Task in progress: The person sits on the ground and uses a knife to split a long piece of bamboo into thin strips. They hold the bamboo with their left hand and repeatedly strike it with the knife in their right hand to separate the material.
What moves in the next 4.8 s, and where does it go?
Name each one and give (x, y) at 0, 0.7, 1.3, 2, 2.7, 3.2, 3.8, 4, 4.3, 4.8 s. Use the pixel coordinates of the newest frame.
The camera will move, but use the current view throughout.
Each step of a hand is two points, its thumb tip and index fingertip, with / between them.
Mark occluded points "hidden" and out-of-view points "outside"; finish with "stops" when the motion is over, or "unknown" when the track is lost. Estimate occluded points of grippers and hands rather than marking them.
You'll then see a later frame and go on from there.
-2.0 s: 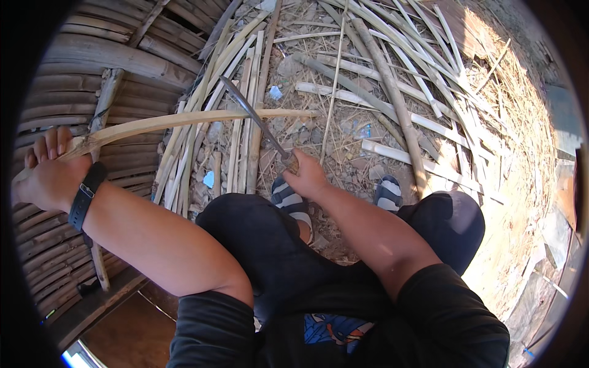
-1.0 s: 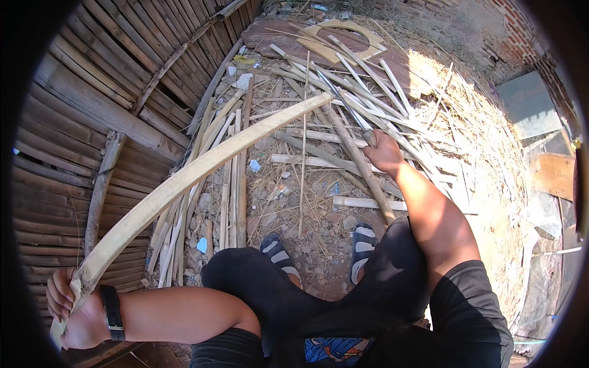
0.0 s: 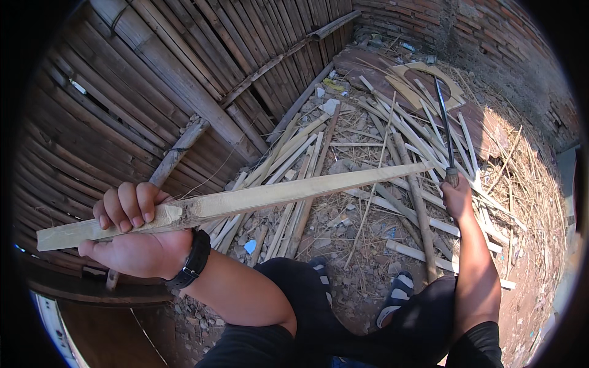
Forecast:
long flat bamboo strip: (244, 200) (228, 183) (242, 177) (239, 176) (248, 176) (249, 178) (249, 178) (250, 178) (252, 178) (264, 177)
long knife with wooden handle: (448, 138) (320, 191) (323, 192) (342, 200) (341, 200) (344, 205) (315, 202) (338, 213) (318, 206) (329, 197)
left hand: (78, 244)/(108, 223) (137, 168)/(185, 155) (144, 156)/(192, 145) (145, 156)/(191, 145) (146, 155)/(195, 142) (143, 157)/(188, 146) (142, 157)/(188, 146) (143, 156)/(188, 145) (143, 154)/(191, 143) (145, 150)/(204, 133)
right hand: (442, 186)/(442, 182) (332, 247)/(334, 237) (330, 247)/(332, 237) (339, 247)/(341, 242) (340, 247)/(341, 241) (340, 250)/(342, 248) (326, 250)/(328, 243) (334, 256)/(335, 252) (330, 250)/(331, 242) (335, 246)/(335, 241)

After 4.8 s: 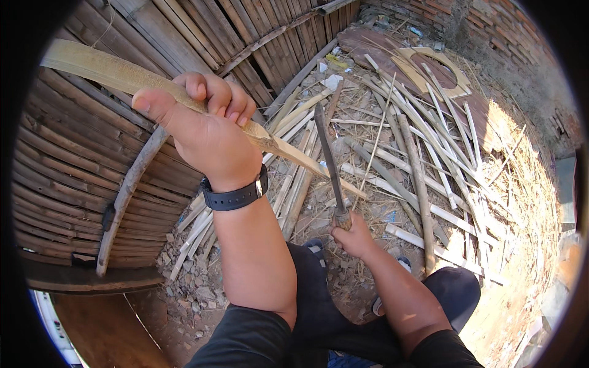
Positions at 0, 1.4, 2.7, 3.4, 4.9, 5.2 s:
long flat bamboo strip: (274, 145) (268, 150) (259, 157) (256, 158) (263, 153) (261, 153)
long knife with wooden handle: (333, 175) (311, 182) (310, 182) (321, 194) (348, 202) (351, 204)
left hand: (124, 109)/(202, 89) (108, 122)/(173, 104) (116, 126)/(157, 115) (116, 130)/(151, 116) (104, 115)/(155, 104) (106, 119)/(154, 104)
right hand: (337, 228)/(337, 222) (320, 237)/(322, 225) (315, 233)/(319, 222) (332, 237)/(339, 227) (344, 239)/(347, 235) (344, 238)/(347, 236)

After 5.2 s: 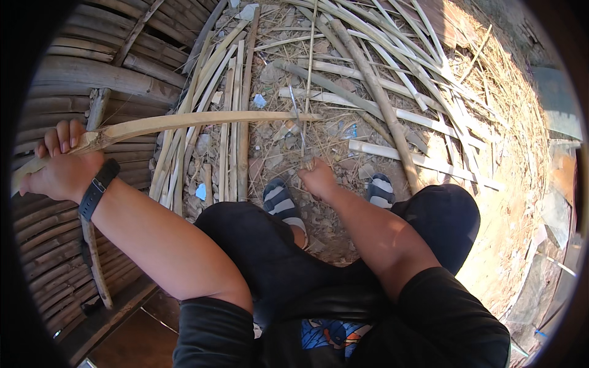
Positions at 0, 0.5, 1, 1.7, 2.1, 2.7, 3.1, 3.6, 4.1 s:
long knife with wooden handle: (300, 131) (296, 127) (311, 137) (273, 119) (313, 132) (291, 116) (246, 122) (245, 113) (256, 115)
right hand: (303, 170)/(307, 166) (307, 172)/(312, 166) (309, 170)/(313, 166) (283, 168)/(287, 159) (310, 166)/(314, 163) (298, 164)/(300, 159) (272, 167)/(276, 156) (263, 167)/(264, 156) (268, 170)/(270, 165)

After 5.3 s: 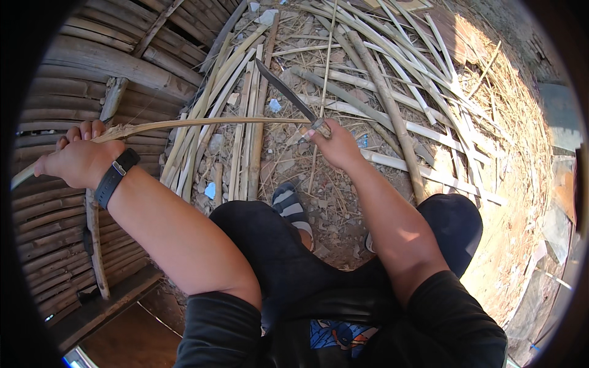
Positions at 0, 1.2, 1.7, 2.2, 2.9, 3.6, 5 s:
long flat bamboo strip: (170, 123) (160, 115) (158, 113) (154, 110) (145, 106) (146, 99) (153, 85)
long knife with wooden handle: (294, 99) (264, 116) (243, 114) (224, 117) (216, 116) (215, 109) (225, 99)
left hand: (38, 174)/(66, 147) (38, 166)/(69, 134) (35, 164)/(67, 129) (32, 159)/(67, 121) (28, 155)/(67, 115) (28, 143)/(71, 109) (31, 126)/(64, 84)
right hand: (309, 138)/(323, 129) (267, 163)/(274, 158) (257, 169)/(263, 164) (244, 181)/(252, 171) (239, 186)/(246, 173) (236, 188)/(243, 178) (246, 175)/(254, 164)

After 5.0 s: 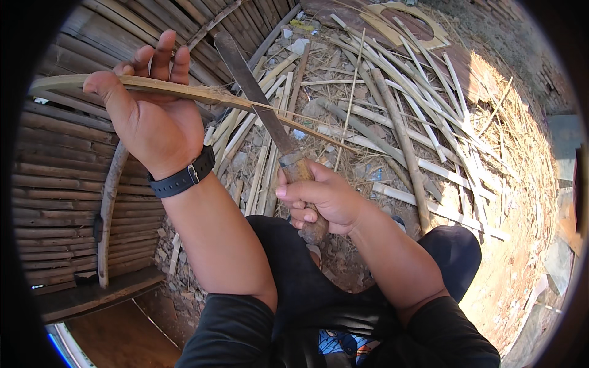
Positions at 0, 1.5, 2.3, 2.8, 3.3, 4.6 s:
long flat bamboo strip: (216, 97) (216, 89) (219, 93) (196, 130) (230, 72) (336, 30)
long knife with wooden handle: (271, 121) (275, 112) (289, 107) (358, 101) (432, 42) outside
left hand: (86, 93)/(129, 67) (99, 80)/(140, 56) (93, 87)/(135, 60) (35, 211)/(63, 174) (74, 152)/(87, 132) (284, 42)/(257, 15)
right hand: (282, 190)/(288, 182) (282, 172)/(284, 177) (292, 163)/(301, 160) (338, 119)/(337, 126) (387, 49)/(399, 55) outside

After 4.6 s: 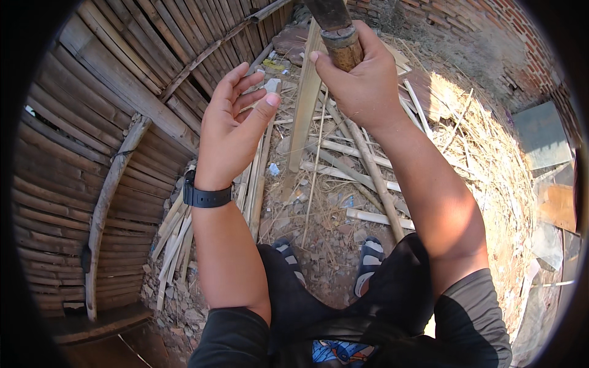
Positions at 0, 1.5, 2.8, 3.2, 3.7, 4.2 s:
long flat bamboo strip: (309, 83) (235, 134) (242, 148) (246, 148) (252, 147) (242, 148)
long knife with wooden handle: (331, 17) (285, 172) (269, 171) (284, 180) (296, 177) (294, 180)
left hand: (270, 94)/(247, 68) (201, 85)/(228, 82) (174, 93)/(207, 113) (173, 97)/(208, 113) (182, 101)/(217, 116) (179, 101)/(206, 122)
right hand: (315, 56)/(327, 35) (301, 206)/(312, 193) (287, 218)/(296, 204) (294, 218)/(303, 206) (298, 212)/(306, 200) (304, 218)/(311, 208)

